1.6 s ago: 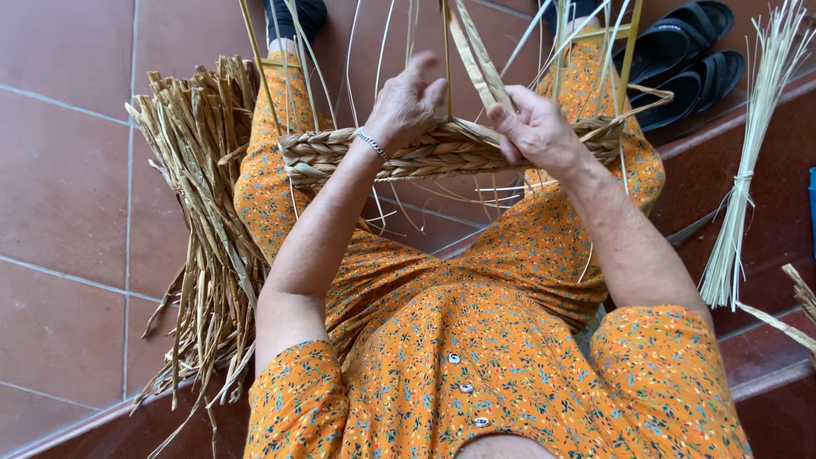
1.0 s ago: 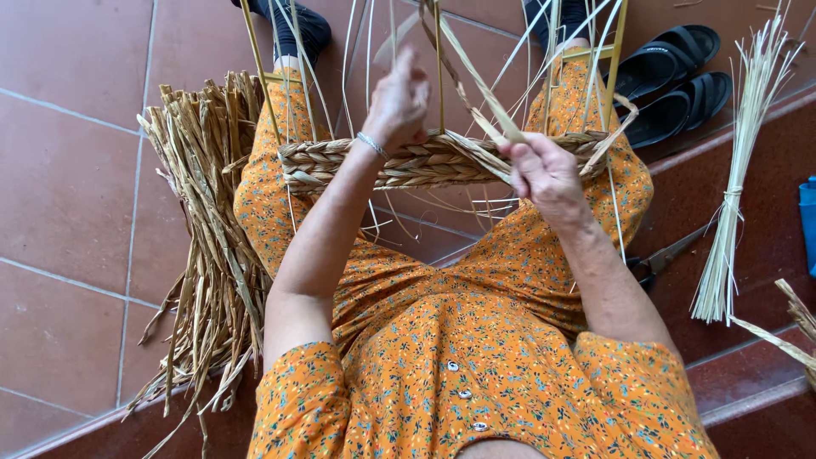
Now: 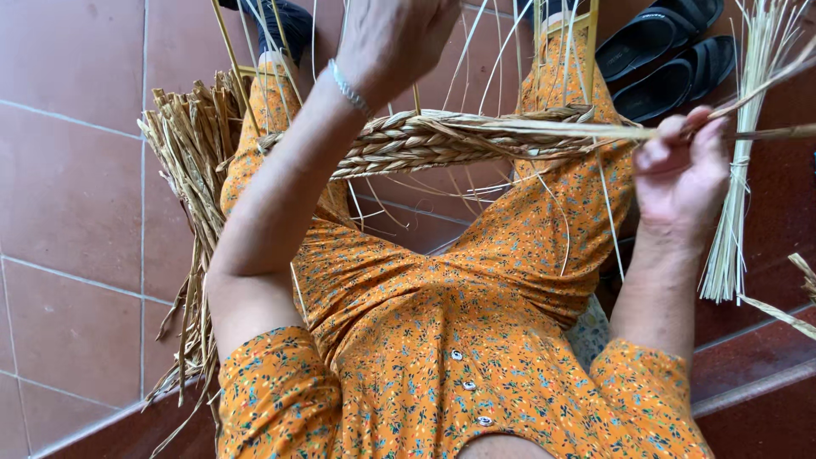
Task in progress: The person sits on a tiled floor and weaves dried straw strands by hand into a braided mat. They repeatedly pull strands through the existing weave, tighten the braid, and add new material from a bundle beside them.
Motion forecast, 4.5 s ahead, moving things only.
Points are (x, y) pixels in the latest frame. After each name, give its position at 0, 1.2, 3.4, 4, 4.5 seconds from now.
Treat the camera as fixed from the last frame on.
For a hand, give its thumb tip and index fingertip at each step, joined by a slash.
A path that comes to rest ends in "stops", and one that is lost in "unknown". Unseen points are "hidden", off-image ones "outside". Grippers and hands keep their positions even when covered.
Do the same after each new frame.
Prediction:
braided straw mat on yellow wire frame: (427, 140) (421, 145) (406, 139) stops
single dried straw strand: hidden hidden hidden (313, 117) (491, 156)
left hand: (450, 15)/(439, 11) (446, 140)/(442, 116) (218, 154)/(220, 125) (297, 128)/(300, 119) (414, 196)/(408, 189)
right hand: (734, 117)/(707, 119) (473, 87)/(474, 85) (753, 114)/(767, 127) (485, 146)/(472, 140) (637, 76)/(608, 83)

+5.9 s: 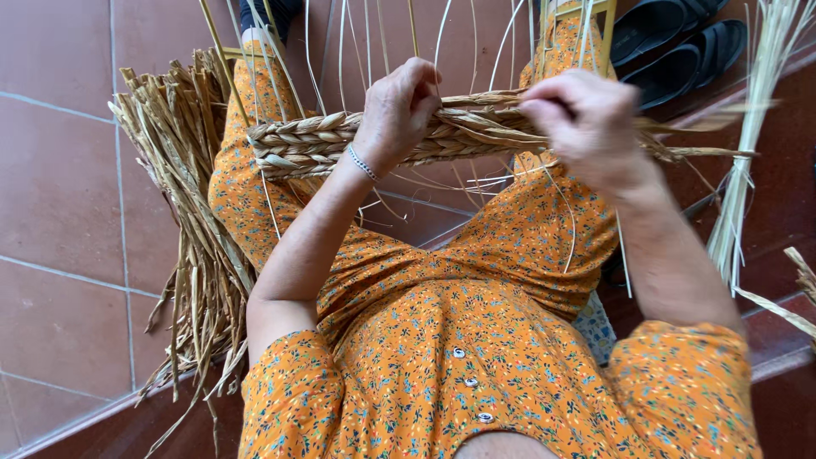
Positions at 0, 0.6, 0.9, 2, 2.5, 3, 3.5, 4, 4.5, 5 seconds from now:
left hand: (433, 95)/(431, 81) (433, 109)/(426, 103) (435, 92)/(418, 34) (471, 111)/(471, 97) (465, 109)/(470, 95) (477, 91)/(471, 87) (459, 120)/(460, 111) (466, 89)/(451, 93) (421, 48)/(426, 36) (456, 84)/(451, 32)
right hand: (531, 98)/(532, 97) (450, 104)/(464, 105) (483, 137)/(502, 120) (510, 54)/(527, 50) (516, 51)/(530, 46) (537, 84)/(546, 75) (485, 103)/(513, 97) (494, 131)/(519, 130) (674, 130)/(697, 122) (500, 150)/(518, 120)

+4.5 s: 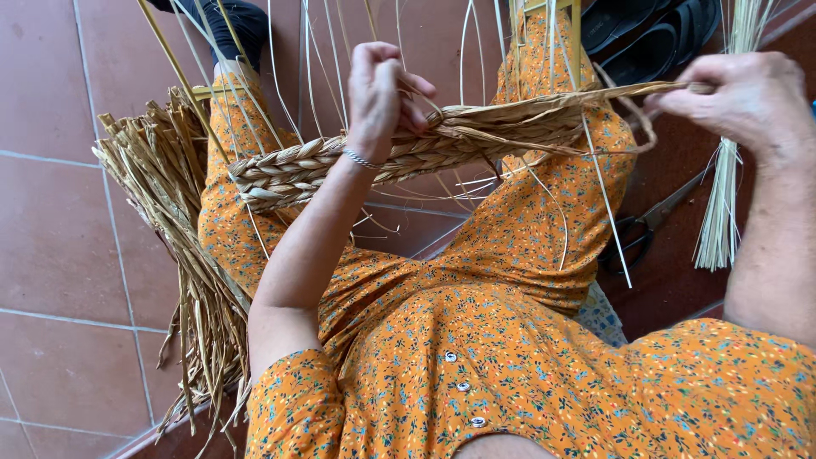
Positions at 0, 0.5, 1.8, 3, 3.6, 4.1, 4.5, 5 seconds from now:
left hand: (391, 62)/(395, 50) (432, 93)/(420, 42) (454, 129)/(454, 119) (443, 83)/(444, 56) (463, 130)/(483, 102) (493, 100)/(485, 89) (471, 125)/(468, 116) (470, 87)/(455, 51)
right hand: (657, 113)/(679, 102) (483, 154)/(497, 124) (474, 108)/(496, 89) (561, 159)/(575, 124) (531, 87)/(541, 80) (532, 98)/(541, 81) (486, 101)/(525, 86) (563, 104)/(588, 86)

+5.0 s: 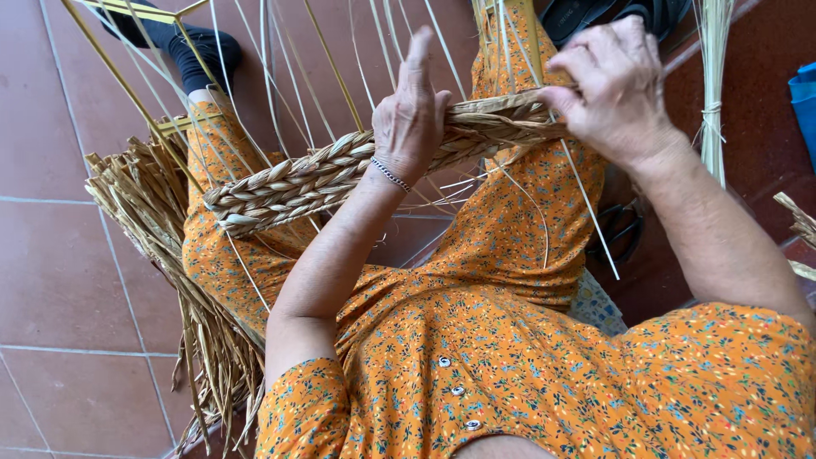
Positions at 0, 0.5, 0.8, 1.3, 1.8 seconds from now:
left hand: (440, 91)/(420, 56) (443, 129)/(464, 88) (468, 117)/(470, 94) (475, 97)/(476, 77) (453, 104)/(445, 97)
right hand: (530, 101)/(554, 80) (522, 117)/(527, 103) (506, 85)/(501, 72) (528, 82)/(523, 74) (477, 102)/(509, 92)

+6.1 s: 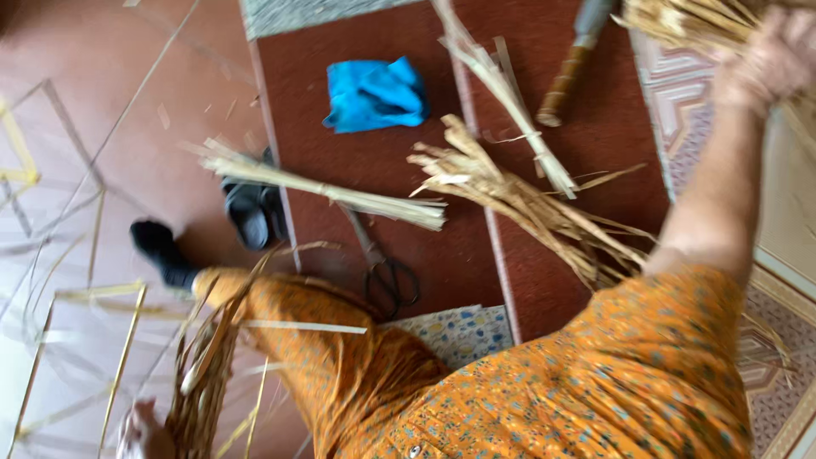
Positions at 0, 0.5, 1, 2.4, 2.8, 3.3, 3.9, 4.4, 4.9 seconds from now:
braided straw mat on yellow wire frame: (198, 395) (199, 444) (203, 440) (214, 426) (191, 457) (198, 453) (213, 449) (217, 442) (195, 457)
thick tied bundle of dried straw: (746, 28) (621, 103) (605, 234) (253, 251) stops
left hand: (153, 385)/(156, 379) (160, 396)/(155, 388) (170, 395)/(163, 388) (186, 419)/(145, 426) (185, 429)/(174, 427) (209, 378)/(201, 383) (212, 356)/(192, 361) (224, 339)/(220, 329) (229, 355)/(222, 349)
right hand: (723, 53)/(761, 39) (636, 136)/(670, 102) (495, 195)/(545, 107) (315, 245)/(307, 250) (205, 332)/(204, 328) (201, 360)/(206, 345) (216, 343)/(212, 339) (251, 339)/(250, 319) (162, 340)/(159, 335)

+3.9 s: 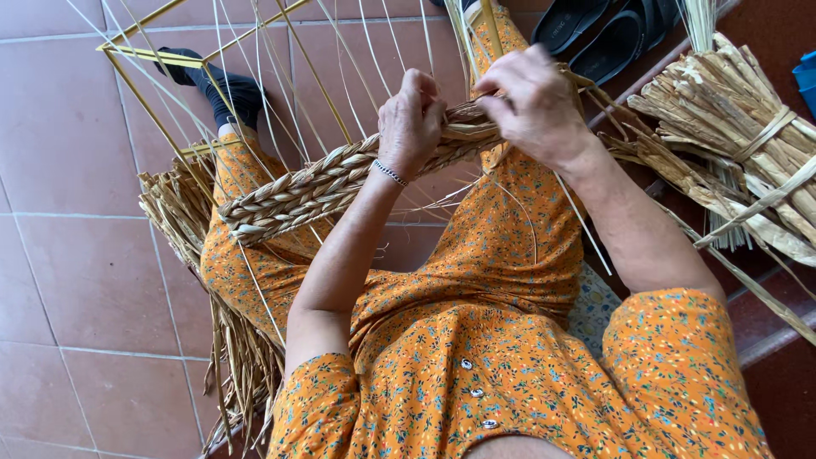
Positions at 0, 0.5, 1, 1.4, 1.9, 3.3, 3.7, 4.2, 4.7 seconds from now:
left hand: (440, 99)/(428, 83) (454, 95)/(461, 83) (466, 122)/(464, 108) (465, 87)/(464, 80) (461, 122)/(459, 116) (455, 91)/(441, 60) (459, 93)/(431, 42) (471, 116)/(476, 83) (478, 81)/(477, 68)
right hand: (478, 103)/(488, 98) (512, 141)/(526, 123) (492, 55)/(502, 48) (535, 67)/(565, 56) (490, 94)/(514, 80) (580, 63)/(602, 56) (519, 121)/(528, 102) (516, 61)/(517, 51) (517, 74)/(520, 56)

